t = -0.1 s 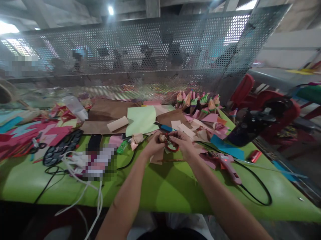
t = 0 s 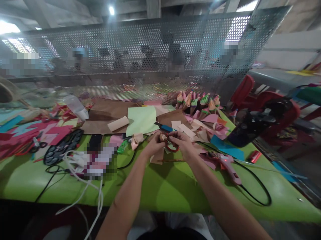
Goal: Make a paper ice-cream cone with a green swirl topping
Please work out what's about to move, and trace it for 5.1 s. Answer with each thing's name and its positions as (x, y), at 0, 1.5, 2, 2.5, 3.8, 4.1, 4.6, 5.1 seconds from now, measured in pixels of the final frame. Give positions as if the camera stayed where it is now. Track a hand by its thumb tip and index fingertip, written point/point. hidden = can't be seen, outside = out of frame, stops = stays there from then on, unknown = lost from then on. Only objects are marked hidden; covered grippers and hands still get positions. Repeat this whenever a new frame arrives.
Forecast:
tan paper cone: (163, 138) (160, 136) (160, 136) (160, 135) (168, 134) (169, 133) stops
right hand: (168, 137)/(169, 136) (164, 146)/(159, 139) (166, 142)/(162, 136) (168, 138)/(167, 131) (166, 138)/(169, 133) stops

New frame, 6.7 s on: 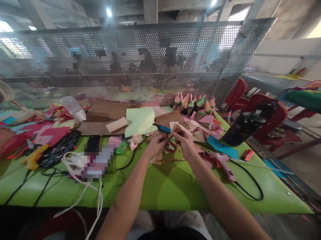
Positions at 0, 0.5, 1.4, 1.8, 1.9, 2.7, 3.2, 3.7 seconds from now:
tan paper cone: (174, 131) (173, 131) (169, 134) (169, 133) (169, 134) (169, 133) (168, 134) (166, 136)
right hand: (172, 132)/(176, 135) (171, 133)/(174, 134) (166, 137)/(170, 136) (166, 137)/(169, 135) (166, 136)/(169, 135) (165, 138)/(168, 135) (164, 139)/(166, 136) (163, 140)/(166, 135)

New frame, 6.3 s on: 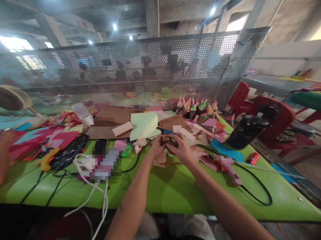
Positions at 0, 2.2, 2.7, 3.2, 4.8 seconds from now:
right hand: (168, 144)/(165, 138) (166, 148)/(162, 143) (166, 146)/(162, 140) (164, 146)/(159, 139) (170, 146)/(166, 140)

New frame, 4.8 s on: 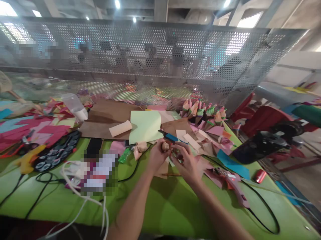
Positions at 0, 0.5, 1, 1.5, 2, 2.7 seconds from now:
right hand: (174, 155)/(171, 149) (171, 159)/(167, 155) (172, 159)/(168, 154) (172, 159)/(168, 153) (170, 159)/(165, 152) (170, 160)/(165, 150)

